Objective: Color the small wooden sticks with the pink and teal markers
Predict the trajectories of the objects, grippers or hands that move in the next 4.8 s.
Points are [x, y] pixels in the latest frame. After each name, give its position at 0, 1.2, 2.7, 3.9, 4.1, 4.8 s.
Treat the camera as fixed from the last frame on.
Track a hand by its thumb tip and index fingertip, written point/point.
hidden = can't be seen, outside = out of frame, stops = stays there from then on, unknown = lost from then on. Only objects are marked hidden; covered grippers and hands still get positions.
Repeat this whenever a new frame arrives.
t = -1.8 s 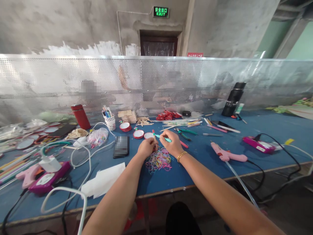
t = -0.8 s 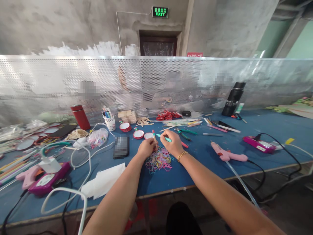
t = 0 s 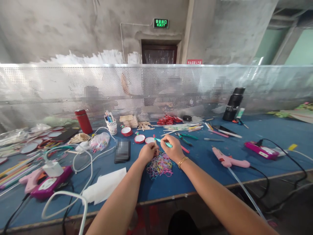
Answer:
right hand: [163, 141]/[163, 144] [162, 141]/[163, 145] [163, 141]/[163, 144] [164, 139]/[163, 141] [163, 138]/[161, 138] [163, 138]/[160, 138]

